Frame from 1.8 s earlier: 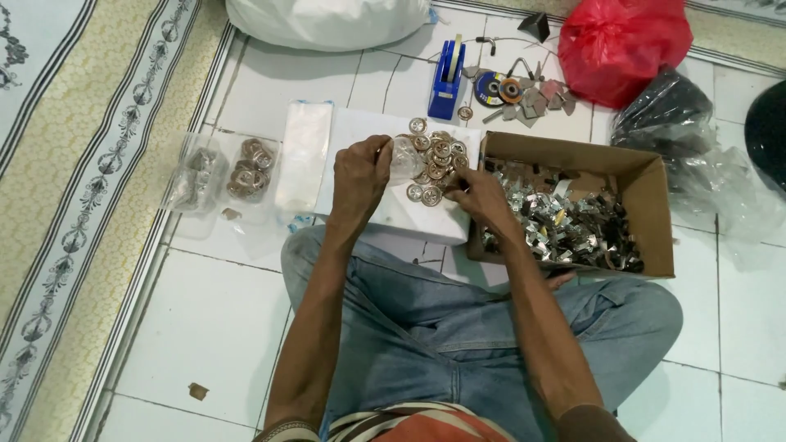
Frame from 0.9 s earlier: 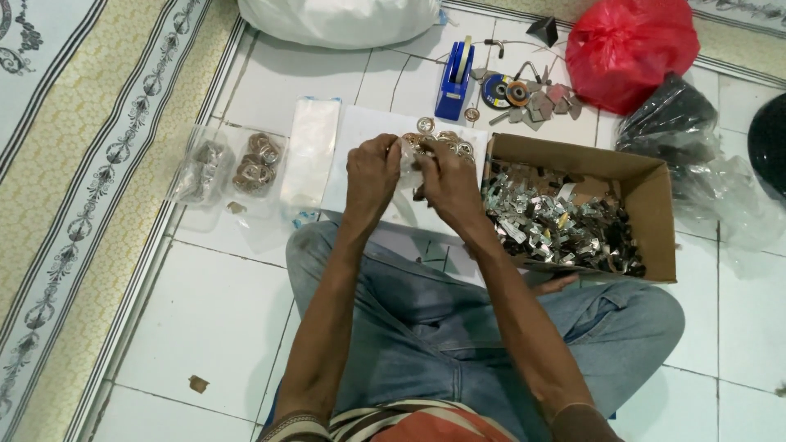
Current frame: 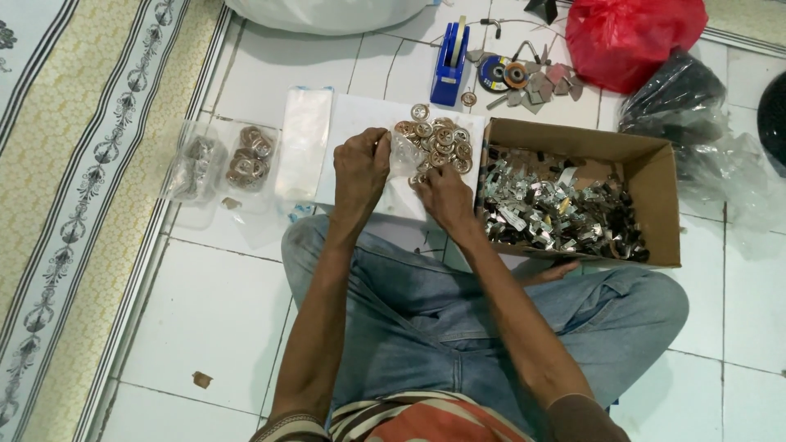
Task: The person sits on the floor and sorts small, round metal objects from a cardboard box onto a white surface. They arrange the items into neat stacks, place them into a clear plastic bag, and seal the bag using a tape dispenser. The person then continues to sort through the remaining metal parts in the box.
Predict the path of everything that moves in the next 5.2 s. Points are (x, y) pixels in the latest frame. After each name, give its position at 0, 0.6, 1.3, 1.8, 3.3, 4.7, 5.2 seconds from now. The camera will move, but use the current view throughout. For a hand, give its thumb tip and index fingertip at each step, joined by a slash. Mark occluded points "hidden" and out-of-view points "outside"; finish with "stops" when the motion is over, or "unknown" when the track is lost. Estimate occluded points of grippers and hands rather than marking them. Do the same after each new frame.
clear plastic bag: (395, 157) (390, 157) (389, 156) (415, 152) (406, 155) stops
handful of round metal discs: (420, 179) (445, 148) (446, 143) (463, 133) hidden hidden hidden
left hand: (386, 135)/(392, 137) (376, 137)/(384, 139) (376, 131)/(382, 134) (410, 131)/(414, 130) (402, 139)/(406, 139) (391, 136)/(394, 140) (395, 133)/(398, 137)
right hand: (417, 185)/(426, 178) (450, 146)/(445, 143) (439, 156)/(447, 142) (466, 127)/(482, 131) (451, 163)/(459, 142) (447, 157)/(455, 161) (462, 145)/(464, 143)

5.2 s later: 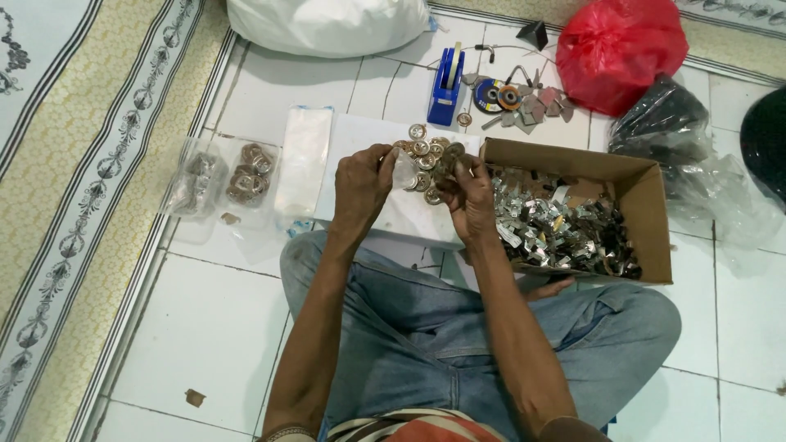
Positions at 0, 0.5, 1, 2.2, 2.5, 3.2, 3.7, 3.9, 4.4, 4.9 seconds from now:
clear plastic bag: (400, 173) (394, 185) (393, 192) (409, 171) (405, 172) (409, 165) (393, 174) (391, 178) (358, 175) (393, 188)
handful of round metal discs: (450, 166) (403, 170) (399, 163) hidden hidden hidden hidden hidden hidden hidden
handful of round metal discs: hidden hidden hidden (448, 174) (449, 173) (462, 162) (401, 153) hidden hidden hidden
left hand: (395, 151)/(397, 155) (395, 156)/(400, 159) (395, 147)/(402, 147) (397, 155)/(402, 157) (394, 153)/(397, 157) (404, 149)/(408, 147) (393, 143)/(398, 145) (388, 143)/(396, 144) (355, 114)/(362, 114) (416, 161)/(418, 158)
right hand: (458, 163)/(460, 161) (397, 178)/(399, 171) (398, 180)/(392, 159) (446, 187)/(450, 166) (447, 187)/(447, 170) (459, 157)/(471, 154) (397, 161)/(402, 143) (397, 166)/(390, 133) (365, 135)/(361, 113) (459, 181)/(457, 173)

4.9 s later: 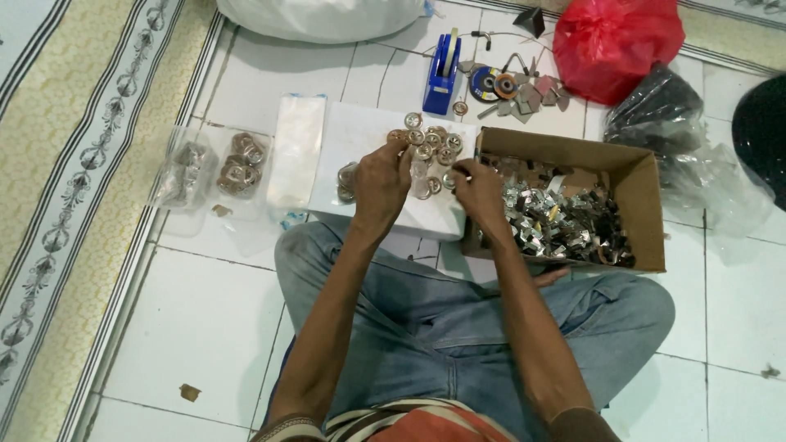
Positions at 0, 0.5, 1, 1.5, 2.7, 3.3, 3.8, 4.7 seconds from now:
clear plastic bag: (388, 180) (390, 175) (388, 177) (394, 168) (401, 168) (399, 165) (394, 163) (387, 158)
handful of round metal discs: (452, 179) (430, 172) (420, 163) (433, 162) hidden hidden hidden hidden
handful of round metal discs: hidden hidden hidden hidden (453, 173) (446, 154) (449, 156) (398, 144)
left hand: (410, 152)/(413, 149) (387, 162)/(379, 155) (391, 164)/(393, 155) (415, 149)/(421, 148) (396, 146)/(402, 149) (393, 143)/(395, 142) (384, 141)/(388, 140) (381, 128)/(387, 132)
right hand: (454, 172)/(452, 164) (420, 178)/(428, 164) (416, 169)/(426, 158) (450, 157)/(457, 158) (454, 185)/(457, 171) (442, 166)/(450, 149) (451, 160)/(455, 146) (394, 157)/(391, 138)

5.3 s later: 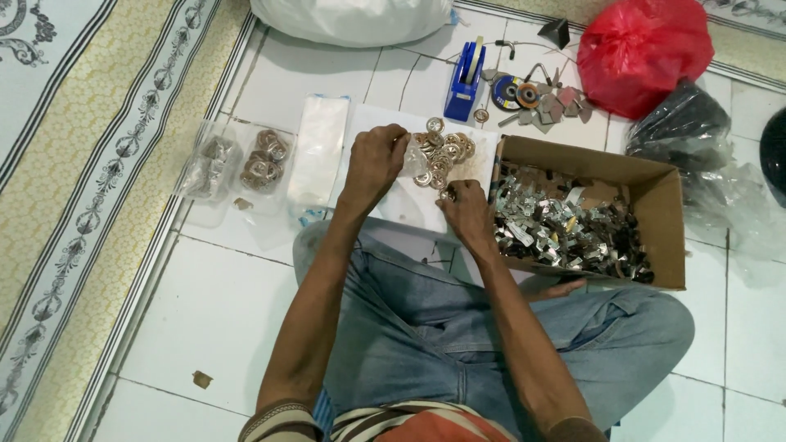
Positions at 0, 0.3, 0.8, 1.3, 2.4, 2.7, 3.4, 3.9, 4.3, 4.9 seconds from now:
clear plastic bag: (409, 161) (409, 165) (387, 180) (383, 179) (364, 165) (370, 160) (370, 153) (371, 152) (372, 151) (369, 156)
handful of round metal discs: (446, 194) (447, 189) (444, 178) (448, 161) hidden hidden hidden hidden hidden hidden
handful of round metal discs: hidden hidden hidden hidden hidden hidden (412, 159) (430, 169) (437, 122) (384, 107)
left hand: (407, 133)/(410, 138) (410, 141)/(405, 136) (430, 176)/(431, 171) (422, 152)/(429, 150) (360, 118)/(362, 120) (356, 108)/(357, 111) (346, 110)/(350, 116) (361, 108)/(365, 115) stops
right hand: (438, 204)/(450, 191) (438, 202)/(449, 189) (445, 190)/(450, 176) (449, 167)/(465, 163) (384, 134)/(370, 127) (385, 126)/(379, 117) (403, 175)/(417, 152) (423, 167)/(432, 160) (444, 115)/(446, 110) (375, 126)/(368, 90)

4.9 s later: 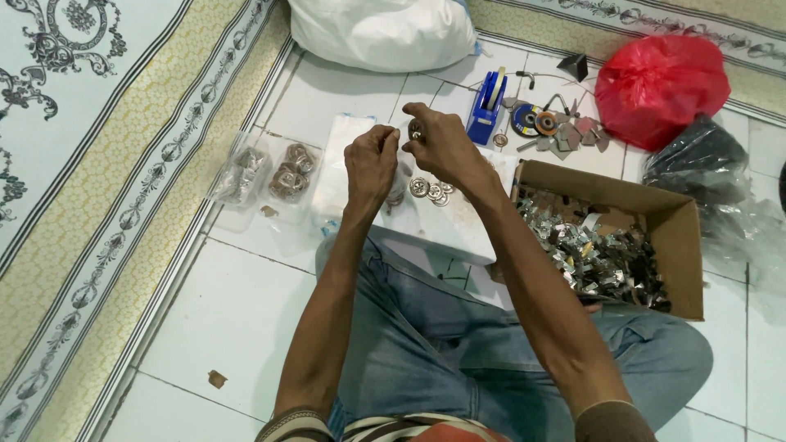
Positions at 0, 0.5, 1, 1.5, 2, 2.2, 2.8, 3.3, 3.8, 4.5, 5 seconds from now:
handful of round metal discs: (416, 129) (404, 149) hidden hidden hidden hidden hidden hidden hidden hidden hidden
handful of round metal discs: hidden hidden (451, 173) (443, 170) (461, 170) (469, 163) (408, 147) hidden hidden hidden hidden
handful of round metal discs: hidden hidden hidden hidden hidden hidden hidden (438, 192) (443, 194) (414, 193) (417, 199)
left hand: (394, 133)/(401, 138) (387, 131)/(394, 134) (383, 132)/(390, 136) (384, 141)/(388, 143) (385, 136)/(391, 138) (393, 137)/(400, 139) (393, 138)/(400, 141) (385, 136)/(392, 139) (374, 140)/(380, 144) (371, 136)/(378, 142) (379, 138)/(386, 144)
right hand: (406, 145)/(402, 112) (418, 153)/(412, 134) (456, 142)/(455, 139) (441, 184)/(451, 166) (461, 180)/(461, 177) (475, 170)/(470, 169) (429, 152)/(421, 150) (427, 142)/(421, 130) (438, 206)/(446, 185) (411, 193)/(421, 173) (412, 205)/(415, 196)

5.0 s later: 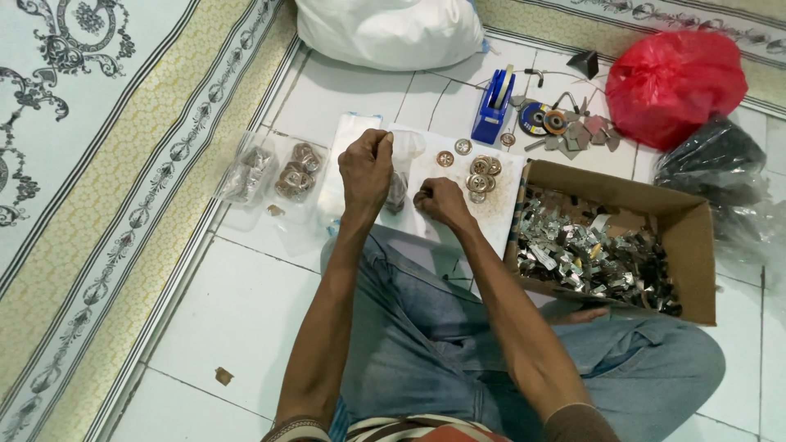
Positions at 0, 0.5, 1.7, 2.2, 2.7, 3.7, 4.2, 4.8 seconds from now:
handful of round metal discs: (422, 198) (422, 138) hidden hidden hidden hidden hidden hidden
handful of round metal discs: hidden hidden (457, 203) (472, 187) (472, 187) hidden hidden hidden
handful of round metal discs: (486, 166) (486, 166) (486, 166) (486, 166) (486, 166) (485, 167) (478, 169) (401, 146)
right hand: (417, 204)/(421, 195) (418, 142)/(420, 130) (448, 208)/(461, 200) (466, 195)/(479, 183) (466, 184)/(473, 176) (488, 168)/(502, 159) (470, 173)/(484, 165) (409, 147)/(406, 138)

